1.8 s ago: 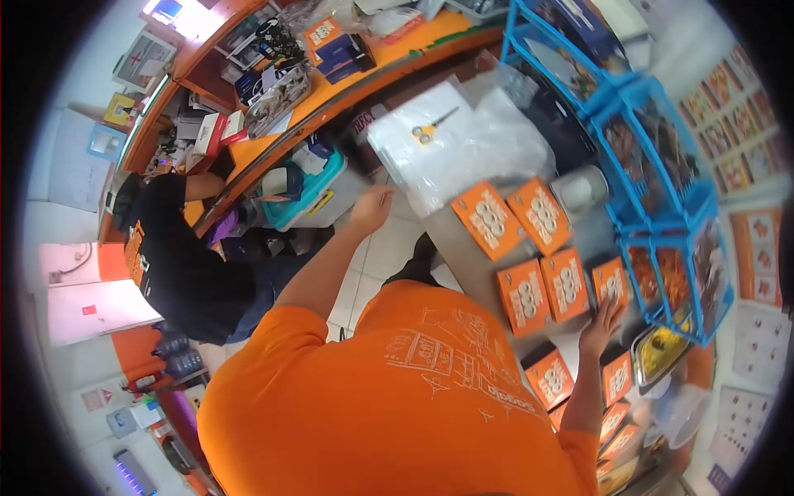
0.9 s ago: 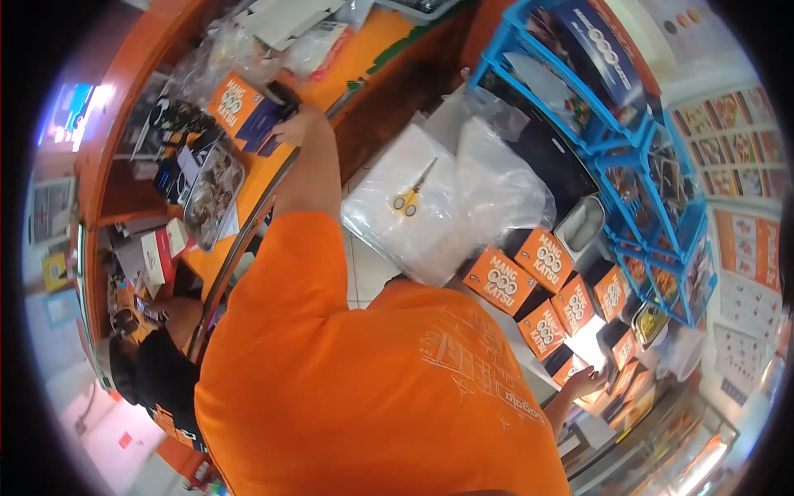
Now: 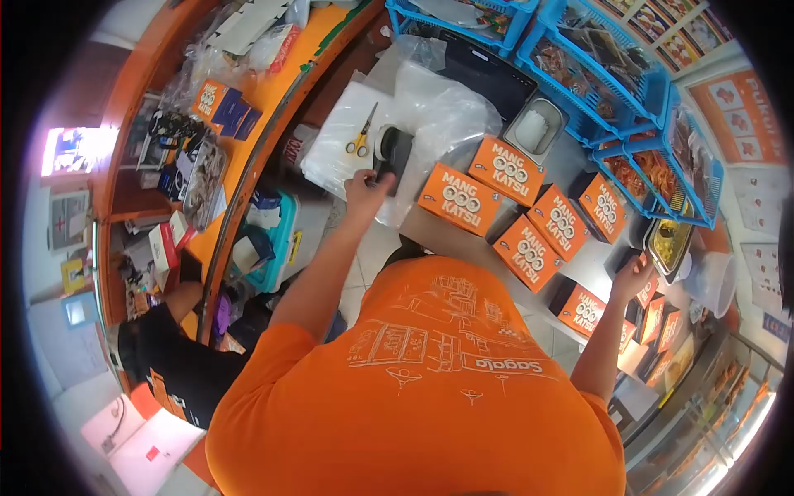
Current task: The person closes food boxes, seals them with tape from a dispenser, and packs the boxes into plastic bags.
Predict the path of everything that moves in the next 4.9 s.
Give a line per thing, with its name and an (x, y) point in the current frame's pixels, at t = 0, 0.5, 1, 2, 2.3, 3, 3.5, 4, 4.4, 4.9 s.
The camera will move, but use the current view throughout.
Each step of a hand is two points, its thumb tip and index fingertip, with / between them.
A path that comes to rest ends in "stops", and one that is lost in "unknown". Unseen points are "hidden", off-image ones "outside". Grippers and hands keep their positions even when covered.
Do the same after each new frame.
left hand: (387, 180)/(368, 171) (353, 188)/(354, 186) (353, 208)/(354, 212) (592, 216)/(587, 215) (587, 213)/(584, 215) (581, 209)/(579, 211) (567, 209)/(564, 205) (343, 182)/(339, 179) (378, 164)/(373, 169) (359, 184)/(365, 186)
right hand: (636, 258)/(646, 249) (600, 243)/(617, 218) (597, 236)/(607, 217) (595, 231)/(604, 209) (593, 231)/(597, 208) (593, 229)/(593, 208) (595, 231)/(599, 209) (511, 278)/(524, 253) unknown

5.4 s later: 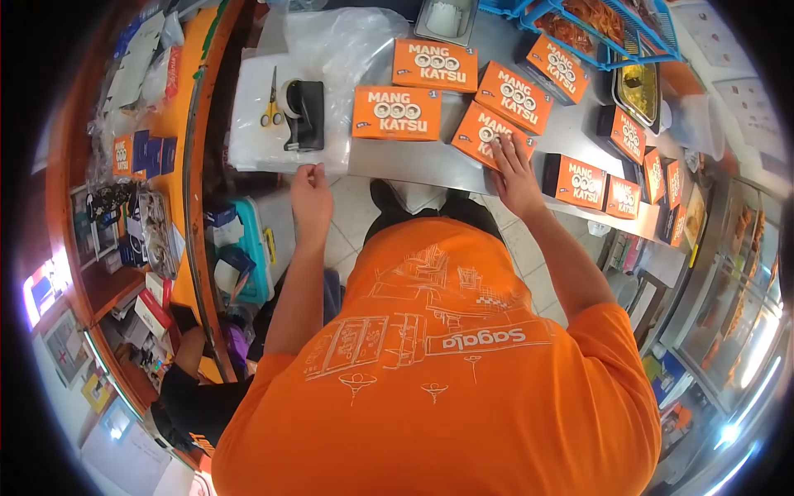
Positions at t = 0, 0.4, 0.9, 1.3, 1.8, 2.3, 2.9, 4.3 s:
orange Mang Katsu box: (491, 138) (488, 139) (483, 140) (488, 144) (572, 101) (570, 63) stops
left hand: (321, 167)/(316, 171) (495, 169)/(490, 170) (469, 167)/(466, 168) (431, 184)/(423, 189) (274, 145)/(270, 148) (299, 137)/(299, 142) (292, 163)/(285, 167) (479, 152)/(479, 155)
right hand: (495, 173)/(493, 146) (496, 173)/(498, 144) (497, 177)/(482, 153) (494, 178)/(501, 149) (581, 141)/(585, 99) (561, 104)/(560, 77) (518, 131)/(526, 102) (529, 127)/(526, 104)

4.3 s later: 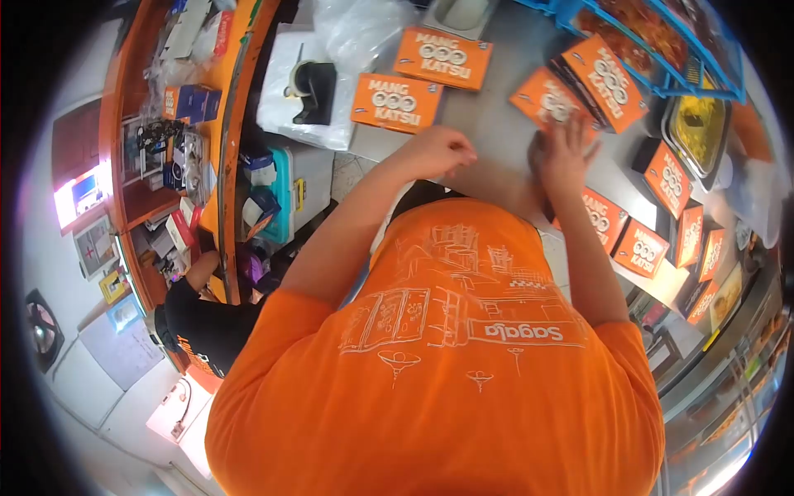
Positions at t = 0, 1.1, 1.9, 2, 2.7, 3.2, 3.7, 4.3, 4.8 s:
orange Mang Katsu box: (551, 104) (567, 115) stops
left hand: (467, 156)/(469, 160) (300, 127)/(310, 124) (386, 127)/(396, 129) (394, 128)/(403, 130) (396, 127)/(400, 142) (386, 146)/(392, 153) (318, 105)/(322, 105) (297, 118)/(306, 117) (317, 130)/(311, 130)
right hand: (544, 140)/(545, 114) (425, 131)/(413, 109) (419, 129)/(399, 105) (421, 131)/(392, 109) (422, 130)/(394, 109) (429, 132)/(400, 110) stops

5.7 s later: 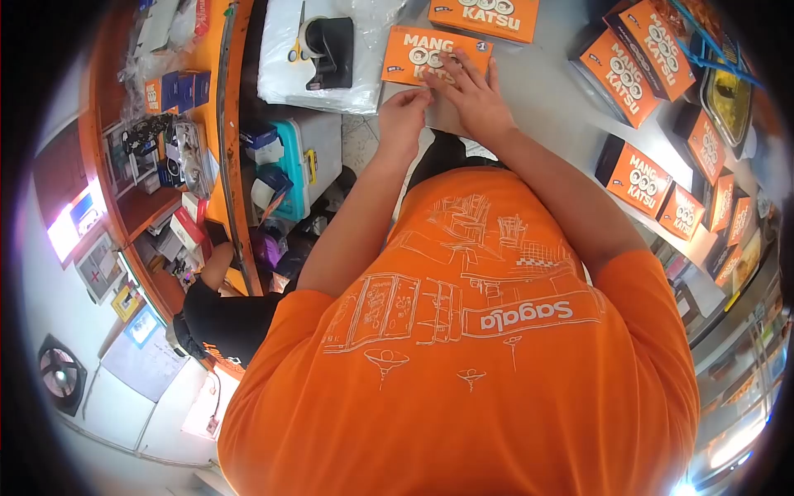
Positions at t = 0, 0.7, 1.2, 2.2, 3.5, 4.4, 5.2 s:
orange Mang Katsu box: (435, 58) (481, 69) (591, 111) stops
orange Mang Katsu box: (484, 14) (484, 14) (479, 5) (453, 51) (458, 44) stops
left hand: (428, 94)/(429, 95) (445, 104)/(438, 102) (321, 73)/(328, 75) (392, 98)/(396, 100) (304, 88)/(299, 86) (324, 100)/(320, 99) (309, 89)/(297, 81)
right hand: (463, 96)/(429, 76) (508, 113)/(476, 86) (508, 57)/(510, 14) (479, 84)/(452, 54) (634, 226)/(652, 204) (618, 210)/(644, 192) (618, 207)/(645, 193)

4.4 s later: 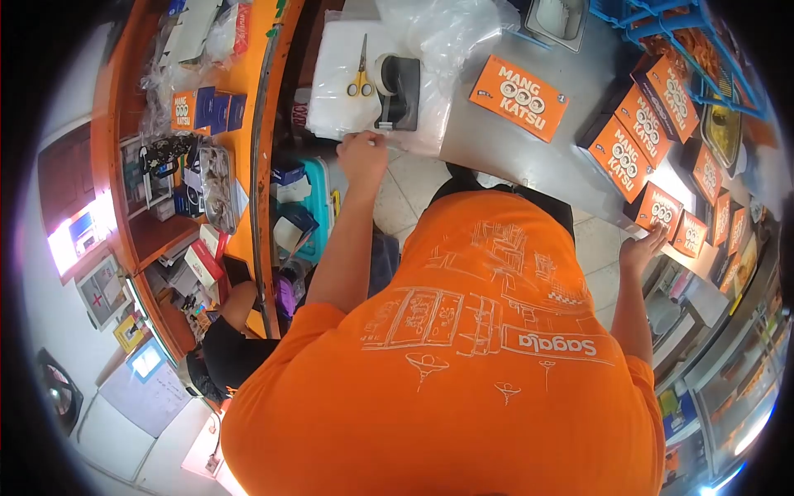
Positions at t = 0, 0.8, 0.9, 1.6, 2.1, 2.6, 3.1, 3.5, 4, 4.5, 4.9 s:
orange Mang Katsu box: (690, 234) (690, 234) (690, 234) (690, 234) (690, 234) (690, 234) (690, 234) (690, 234) (679, 230) (684, 227) (677, 223)
left hand: (377, 139)/(372, 138) (374, 126)/(357, 116) (380, 138)/(363, 130) (420, 163)/(379, 146) (643, 232)/(620, 190) (637, 226)/(607, 194) (629, 219)/(603, 191) (632, 220)/(619, 184) (667, 257)/(672, 253) (675, 242)/(673, 244) (659, 242)/(657, 242)
right hand: (637, 241)/(658, 222) (637, 238)/(660, 223) (636, 237)/(659, 223) (652, 234)/(667, 211) (645, 224)/(657, 203) (644, 226)/(640, 214) (644, 226)/(641, 213) (645, 225)/(642, 211) (675, 254)/(681, 239) stops

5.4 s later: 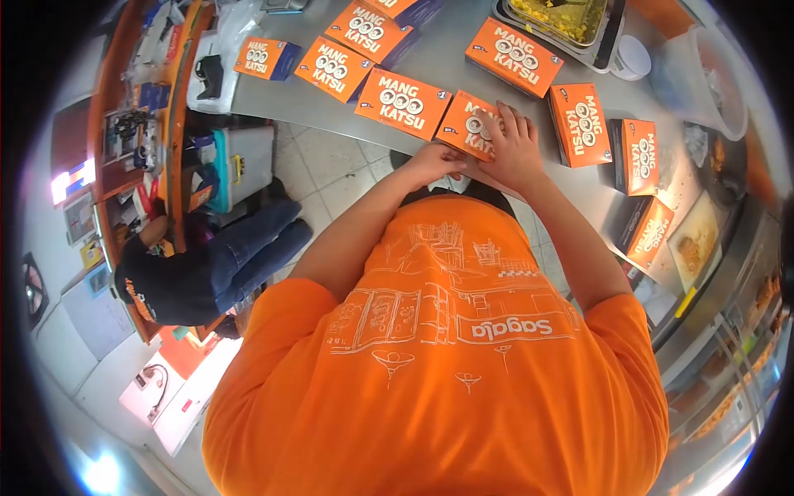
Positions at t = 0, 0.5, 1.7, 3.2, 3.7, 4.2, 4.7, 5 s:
orange Mang Katsu box: (478, 128) (394, 83) (333, 58) (329, 57) stops
orange Mang Katsu box: (581, 124) (581, 124) (581, 124) (581, 124) (581, 124) (583, 121) (584, 142) (580, 141)
left hand: (462, 166)/(463, 165) (254, 133)/(257, 134) (219, 81)/(223, 81) (205, 105)/(199, 103) (179, 96)/(157, 98) (390, 89)/(365, 40) (560, 154)/(551, 100) (550, 147)/(532, 97)
right hand: (484, 159)/(482, 113) (404, 120)/(395, 66) (333, 85)/(333, 48) (330, 84)/(326, 48) (339, 74)/(347, 41) (557, 152)/(584, 127) (569, 173)/(582, 145) (567, 173)/(565, 143)

